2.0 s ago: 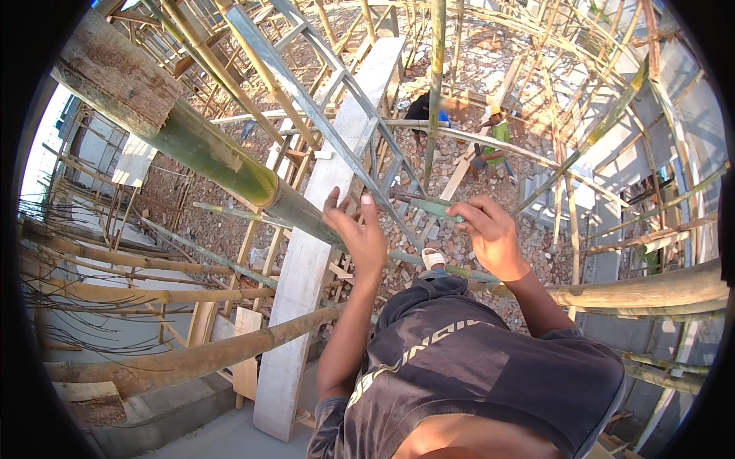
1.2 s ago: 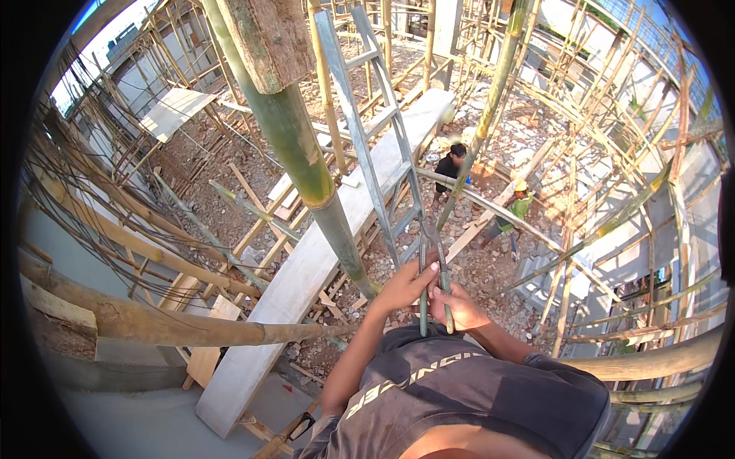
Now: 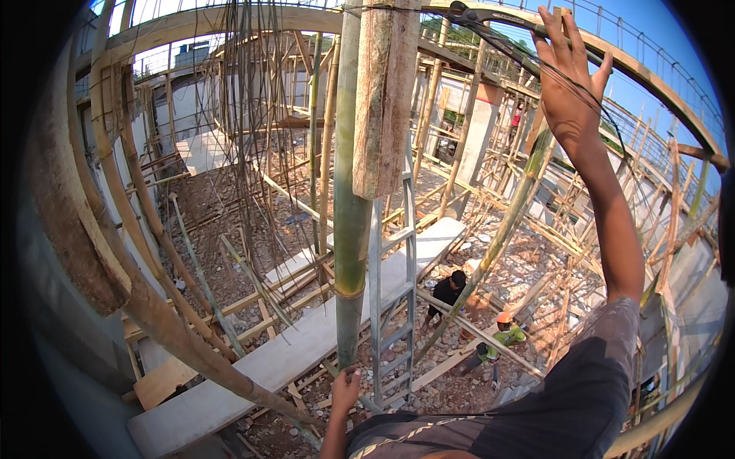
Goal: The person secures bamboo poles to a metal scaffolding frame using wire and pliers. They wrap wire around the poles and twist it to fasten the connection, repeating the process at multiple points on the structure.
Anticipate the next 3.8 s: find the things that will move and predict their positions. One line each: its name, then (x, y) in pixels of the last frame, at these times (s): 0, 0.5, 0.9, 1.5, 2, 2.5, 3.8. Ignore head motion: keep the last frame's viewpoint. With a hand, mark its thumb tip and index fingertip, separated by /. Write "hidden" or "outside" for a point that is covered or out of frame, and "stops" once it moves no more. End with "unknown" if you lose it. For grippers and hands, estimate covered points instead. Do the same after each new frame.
green-handled pliers: (514, 39) (505, 44) (509, 38) (525, 45) (515, 40) (527, 66) (499, 64)
black tie wire bundle: (494, 34) (494, 34) (494, 34) (500, 51) (498, 44) (503, 61) (504, 19)
left hand: (359, 372)/(356, 367) (360, 380)/(356, 376) (355, 382)/(353, 381) (466, 259)/(471, 240) (513, 26)/(533, 13) (494, 39)/(529, 43) (521, 39)/(534, 50)
right hand: (552, 58)/(546, 39) (546, 67)/(543, 52) (554, 68)/(532, 38) (567, 69)/(554, 35) (554, 75)/(550, 32) (569, 104)/(547, 111) (547, 124)/(549, 95)

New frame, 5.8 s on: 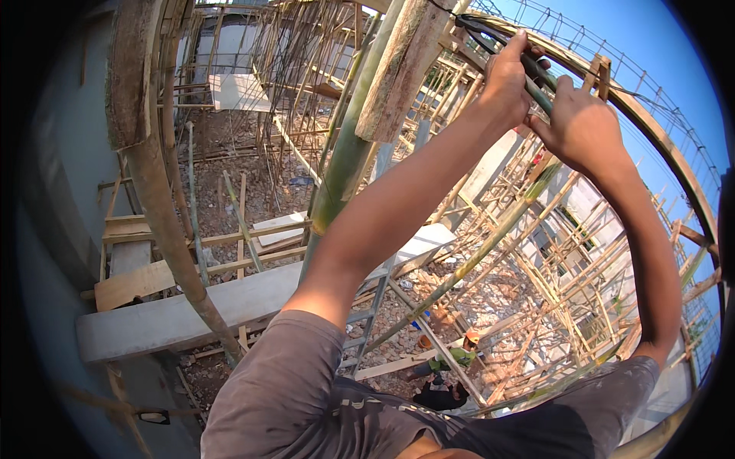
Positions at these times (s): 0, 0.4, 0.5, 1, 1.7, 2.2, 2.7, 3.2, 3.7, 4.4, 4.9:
green-handled pliers: (514, 55) (521, 67) (507, 67) (506, 66) (501, 63) (502, 65) (502, 64) (502, 64) (497, 67) (495, 67) (491, 69)
black tie wire bundle: (494, 26) (495, 24) (493, 29) (483, 32) (487, 31) (489, 37) (490, 34) (490, 35) (490, 40) (490, 40) (487, 45)
left hand: (516, 31)/(535, 50) (513, 38)/(537, 55) (501, 41)/(526, 58) (506, 69)/(517, 74) (492, 68)/(498, 74) (488, 68)/(496, 70) (480, 55)/(492, 61) (491, 54)/(508, 60) (492, 61)/(504, 59) (491, 64)/(497, 62) (491, 68)/(500, 71)
right hand: (545, 114)/(566, 101) (549, 81)/(524, 91) (521, 104)/(510, 96) (542, 106)/(530, 87) (549, 92)/(527, 68) (549, 103)/(531, 91) (554, 91)/(543, 88) (533, 95)/(522, 82) (515, 105)/(502, 74) (531, 109)/(508, 79) (491, 108)/(484, 116)

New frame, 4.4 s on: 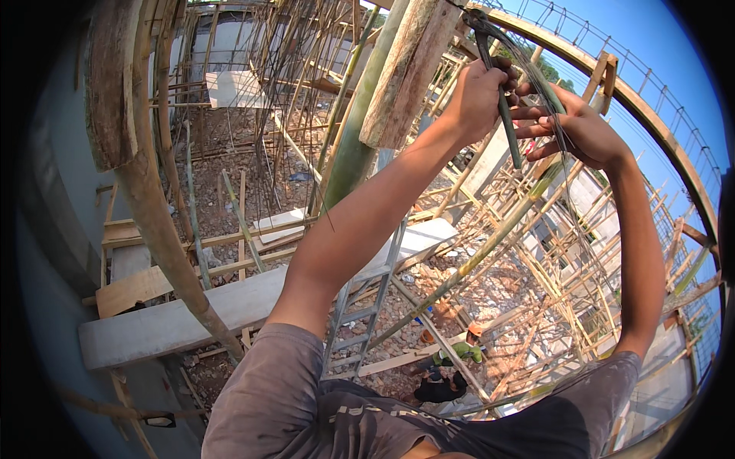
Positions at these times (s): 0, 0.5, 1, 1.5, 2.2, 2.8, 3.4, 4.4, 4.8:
green-handled pliers: (508, 73) (504, 75) (525, 49) (522, 51) (528, 53) (539, 67) (519, 59) (511, 82) (488, 95)
black tie wire bundle: (508, 46) (504, 51) (499, 52) (491, 37) (513, 19) (513, 14) (515, 9) (515, 9) outside
left hand: (503, 69)/(510, 67) (503, 74)/(512, 76) (501, 50)/(482, 49) (525, 26)/(537, 40) (542, 44)/(552, 63) (526, 41)/(543, 47) (498, 34)/(512, 34) (487, 34)/(509, 40) (463, 49)/(477, 53)
right hand: (547, 121)/(521, 85) (504, 118)/(496, 125) (579, 77)/(579, 69) (543, 111)/(566, 88) (562, 102)/(568, 96) (562, 80)/(558, 82) (563, 49)/(563, 43) (561, 15)/(534, 17) outside

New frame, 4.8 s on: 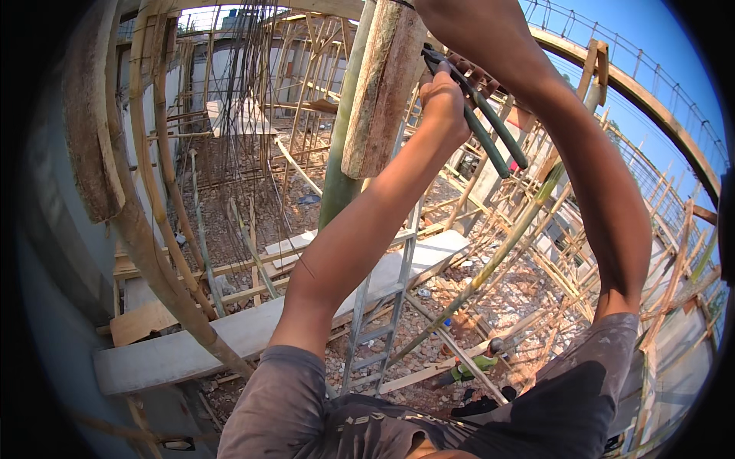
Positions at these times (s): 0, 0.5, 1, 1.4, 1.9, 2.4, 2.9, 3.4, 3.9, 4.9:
green-handled pliers: (475, 106) (491, 99) (492, 65) (491, 58) (503, 52) (494, 26) outside outside (491, 8) (526, 32)
black tie wire bundle: (408, 5) (436, 13) (436, 13) (436, 13) (436, 20) (429, 14) (428, 9) (432, 9) (433, 10) (436, 15)
left hand: (443, 60)/(458, 62) (452, 50)/(474, 52) (447, 28)/(475, 49) (439, 27)/(470, 44) (443, 24)/(471, 29) (465, 20)/(487, 33) (422, 164)/(357, 108) (400, 141)/(345, 97) (396, 139)/(341, 97) (506, 6)/(534, 2)
right hand: outside (490, 86)/(500, 64) (533, 45)/(532, 33) (525, 32)/(529, 20) (533, 101)/(549, 40) (540, 12)/outside outside outside outside (557, 55)/(566, 45)

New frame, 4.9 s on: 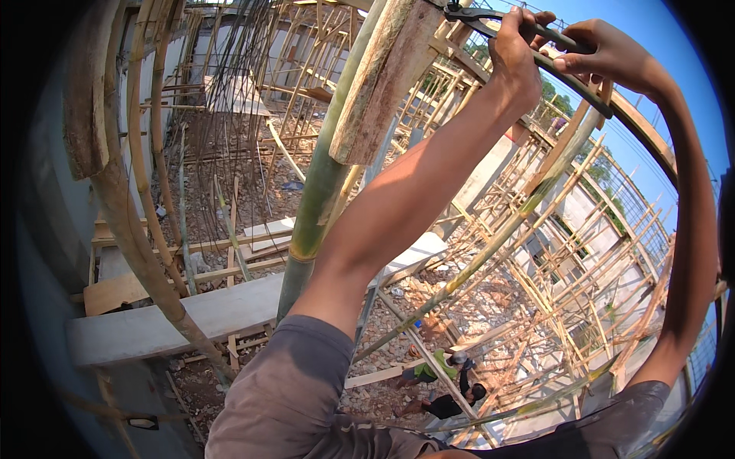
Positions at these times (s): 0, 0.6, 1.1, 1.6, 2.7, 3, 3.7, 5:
green-handled pliers: (531, 40) (522, 38) (519, 35) outside (510, 16) (503, 17) (507, 27) (494, 71)
black tie wire bundle: (442, 8) (438, 12) (394, 55) (397, 21) (483, 8) (464, 59) (459, 61) (453, 53)
left hand: (515, 12)/(544, 13) (514, 19)/(543, 31) (524, 11)/(549, 26) outside (515, 0)/(500, 14) (525, 7)/(533, 15) (422, 231)/(422, 232) (499, 49)/(513, 60)
right hand: (558, 65)/(569, 58) (563, 83)/(547, 50) (568, 58)/(560, 22) outside (549, 40)/(542, 19) (546, 39)/(541, 20) (545, 30)/(548, 13) (507, 116)/(519, 87)

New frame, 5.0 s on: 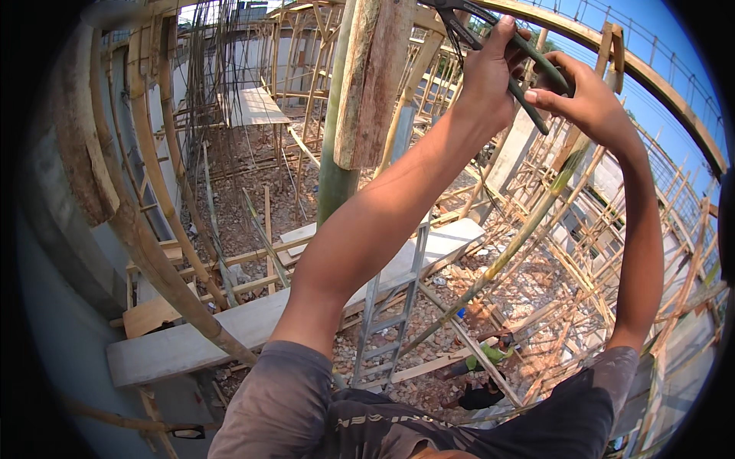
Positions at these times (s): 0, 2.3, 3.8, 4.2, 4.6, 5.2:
green-handled pliers: (503, 48) (502, 38) (282, 391) (276, 396) (270, 405) (265, 414)
black tie wire bundle: (454, 37) outside outside outside (450, 19) (441, 44)
left hand: (503, 24)/(521, 33) (528, 82)/(513, 88) (284, 377)/(291, 380) (273, 380)/(280, 382) (259, 384)/(266, 386) (250, 386)/(258, 388)
right hand: (525, 96)/(533, 63) (518, 80)/(541, 41) outside (476, 3)/(475, 4) (452, 38)/(440, 25) (431, 60)/(439, 36)

